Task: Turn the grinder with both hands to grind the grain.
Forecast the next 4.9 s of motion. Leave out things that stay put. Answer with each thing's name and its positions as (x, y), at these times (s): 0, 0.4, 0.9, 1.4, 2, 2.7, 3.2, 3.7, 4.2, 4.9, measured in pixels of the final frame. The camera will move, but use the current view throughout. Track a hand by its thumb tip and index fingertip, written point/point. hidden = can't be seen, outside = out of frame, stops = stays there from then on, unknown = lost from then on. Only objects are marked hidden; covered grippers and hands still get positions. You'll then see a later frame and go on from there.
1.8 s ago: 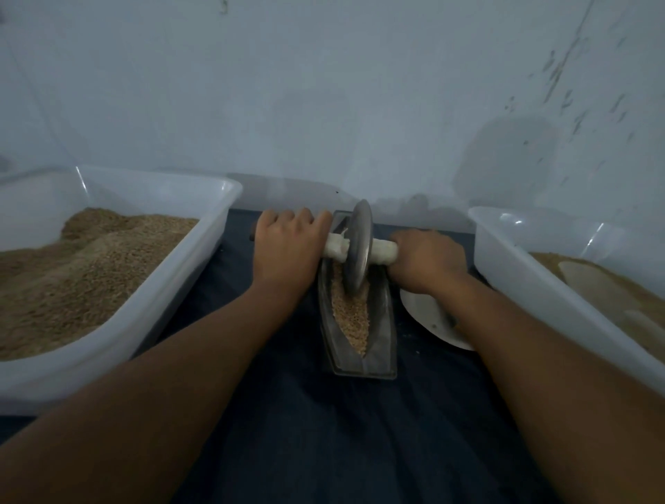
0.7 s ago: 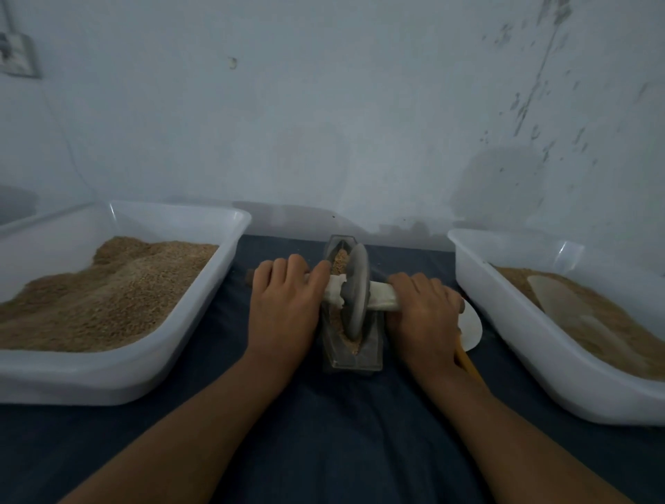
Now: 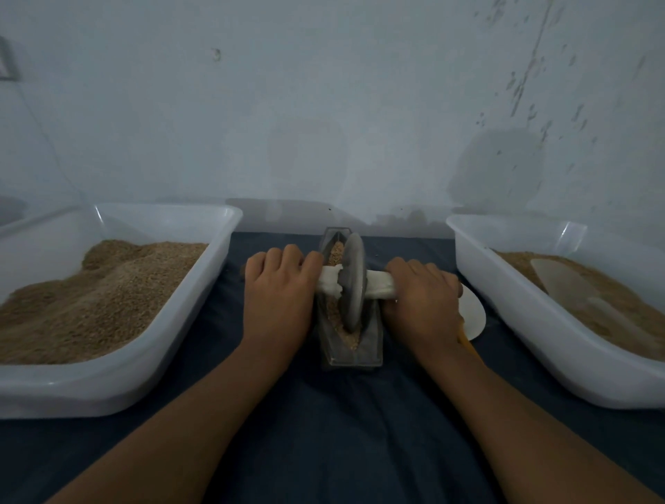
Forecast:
metal grinding wheel with white handle: (352, 282) (348, 273) (345, 263) (347, 267) (350, 278) (348, 272) (348, 263) (348, 269) (352, 277) (351, 285)
left hand: (302, 274)/(306, 271) (303, 271)/(306, 263) (306, 260)/(307, 251) (300, 263)/(303, 258) (297, 272)/(300, 271) (300, 269)/(302, 264) (302, 262)/(307, 252) (297, 263)/(302, 262) (296, 268)/(302, 268) (296, 286)/(300, 281)
right hand: (390, 288)/(397, 287) (378, 280)/(387, 271) (378, 273)/(378, 265) (378, 273)/(382, 266) (392, 285)/(392, 281) (382, 278)/(386, 270) (380, 274)/(378, 266) (383, 272)/(386, 270) (393, 283)/(394, 283) (394, 286)/(395, 284)

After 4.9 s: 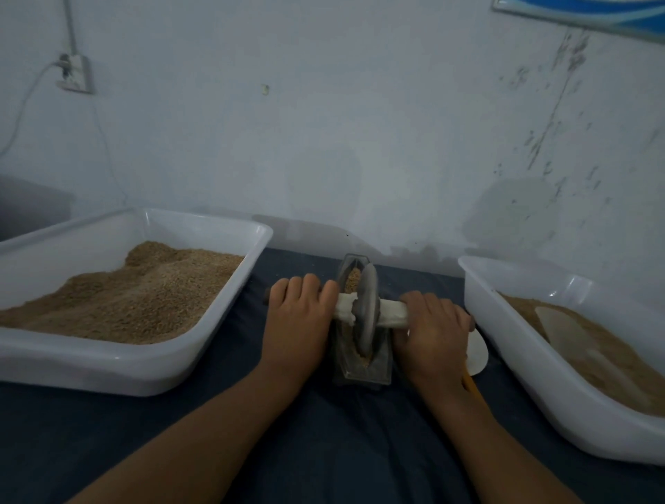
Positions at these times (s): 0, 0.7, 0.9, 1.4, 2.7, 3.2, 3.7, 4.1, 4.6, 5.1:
metal grinding wheel with white handle: (367, 310) (365, 300) (364, 295) (363, 295) (365, 308) (367, 304) (364, 297) (364, 293) (365, 301) (367, 307)
left hand: (317, 304)/(322, 300) (316, 288)/(323, 289) (318, 286)/(322, 285) (320, 284)/(323, 285) (319, 305)/(324, 298) (317, 291)/(325, 291) (319, 285)/(324, 287) (321, 281)/(324, 283) (316, 287)/(323, 288) (318, 301)/(322, 297)
right hand: (405, 316)/(407, 314) (394, 310)/(398, 303) (391, 304)/(395, 297) (399, 299)/(398, 297) (404, 316)/(405, 318) (399, 315)/(404, 316) (393, 306)/(398, 303) (389, 301)/(395, 295) (395, 310)/(400, 307) (409, 323)/(410, 317)

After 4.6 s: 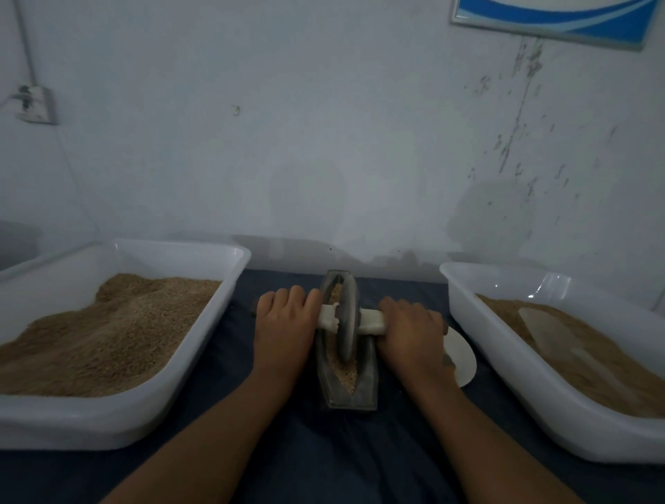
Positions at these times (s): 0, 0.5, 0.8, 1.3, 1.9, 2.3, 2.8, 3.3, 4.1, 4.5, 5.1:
metal grinding wheel with white handle: (348, 319) (350, 326) (348, 335) (350, 335) (350, 322) (346, 313) (346, 307) (349, 321) (355, 331) (353, 336) (349, 327)
left hand: (297, 309)/(304, 309) (299, 324)/(303, 320) (301, 335)/(302, 328) (306, 332)/(308, 329) (305, 324)/(306, 316) (304, 317)/(305, 308) (307, 308)/(307, 299) (303, 318)/(305, 312) (300, 337)/(309, 321) (302, 343)/(309, 326) (304, 334)/(306, 317)
right hand: (379, 325)/(384, 322) (394, 338)/(394, 332) (384, 335)/(386, 331) (386, 336)/(387, 333) (378, 332)/(385, 324) (378, 322)/(381, 316) (378, 318)/(382, 314) (379, 327)/(385, 323) (388, 343)/(388, 329) (380, 349)/(382, 338) (381, 339)/(384, 332)

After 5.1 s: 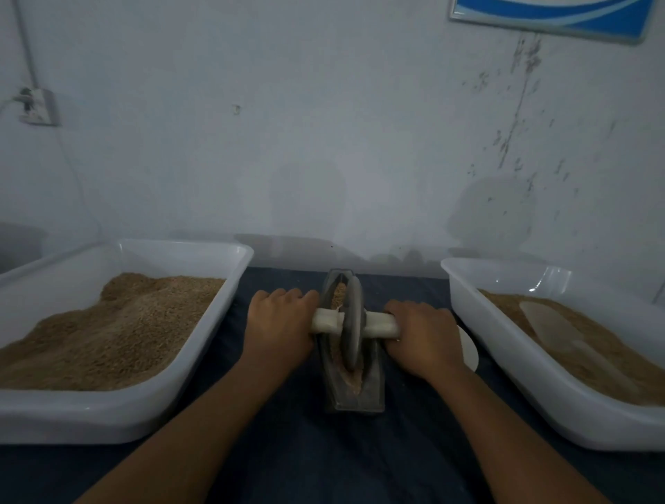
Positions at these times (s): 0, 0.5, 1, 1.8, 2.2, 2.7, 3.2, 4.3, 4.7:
metal grinding wheel with white handle: (352, 322) (348, 309) (349, 309) (353, 329) (354, 329) (351, 315) (349, 304) (352, 321) (350, 328)
left hand: (308, 330)/(309, 313) (309, 313)/(308, 299) (309, 314)/(309, 297) (301, 343)/(301, 334) (307, 336)/(306, 328) (310, 322)/(310, 302) (310, 304)/(308, 291) (303, 329)/(305, 319) (306, 330)/(306, 320)
right hand: (384, 334)/(386, 327) (381, 320)/(379, 311) (381, 319)/(381, 315) (389, 335)/(386, 331) (389, 334)/(388, 332) (381, 325)/(380, 312) (380, 317)/(379, 308) (387, 333)/(388, 329) (388, 338)/(385, 325)

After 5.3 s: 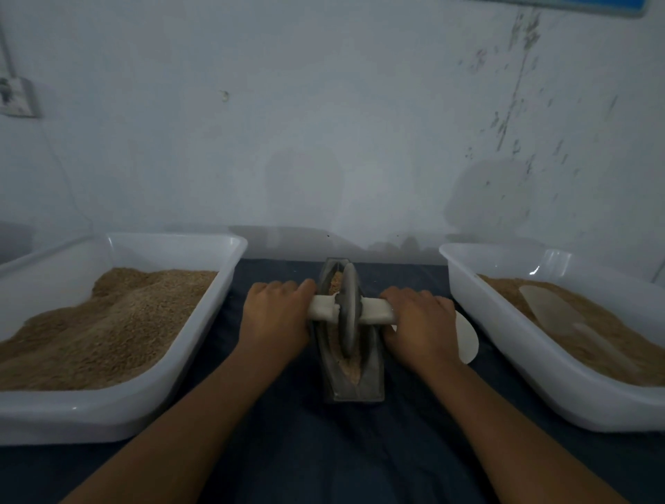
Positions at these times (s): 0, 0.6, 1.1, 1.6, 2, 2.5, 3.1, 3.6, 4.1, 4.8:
metal grinding wheel with white handle: (349, 309) (348, 293) (345, 299) (351, 313) (350, 317) (348, 307) (347, 295) (347, 302) (349, 313) (351, 314)
left hand: (306, 317)/(308, 297) (307, 296)/(307, 278) (303, 307)/(303, 290) (296, 324)/(301, 314) (301, 326)/(302, 320) (302, 319)/(303, 301) (307, 302)/(307, 279) (303, 311)/(305, 289) (300, 325)/(299, 317) (308, 324)/(305, 313)
right hand: (385, 323)/(384, 310) (374, 303)/(375, 289) (378, 308)/(379, 297) (390, 335)/(393, 320) (387, 328)/(388, 314) (384, 320)/(387, 306) (375, 305)/(377, 288) (381, 314)/(384, 302) (383, 323)/(386, 311) (384, 326)/(385, 312)

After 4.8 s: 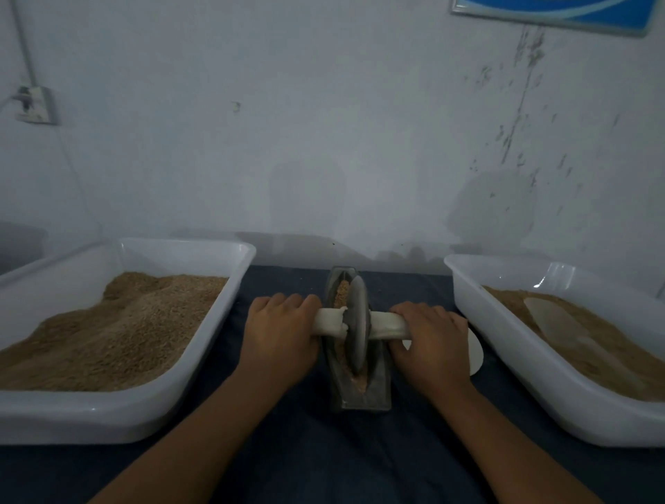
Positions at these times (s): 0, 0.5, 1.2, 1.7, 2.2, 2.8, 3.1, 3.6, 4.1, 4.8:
metal grinding wheel with white handle: (357, 323) (355, 310) (350, 304) (357, 318) (359, 326) (354, 311) (353, 302) (354, 300) (356, 312) (358, 327)
left hand: (315, 331)/(312, 320) (313, 317)/(311, 302) (303, 310)/(304, 294) (307, 322)/(307, 314) (312, 325)/(309, 312) (314, 320)/(313, 297) (313, 305)/(312, 286) (313, 299)/(312, 285) (309, 318)/(310, 308) (304, 340)/(308, 330)
right hand: (390, 335)/(391, 321) (386, 323)/(391, 313) (384, 314)/(385, 302) (392, 330)/(393, 321) (394, 338)/(393, 323) (387, 321)/(391, 315) (382, 314)/(386, 303) (380, 310)/(383, 299) (389, 327)/(389, 312) (395, 334)/(394, 322)

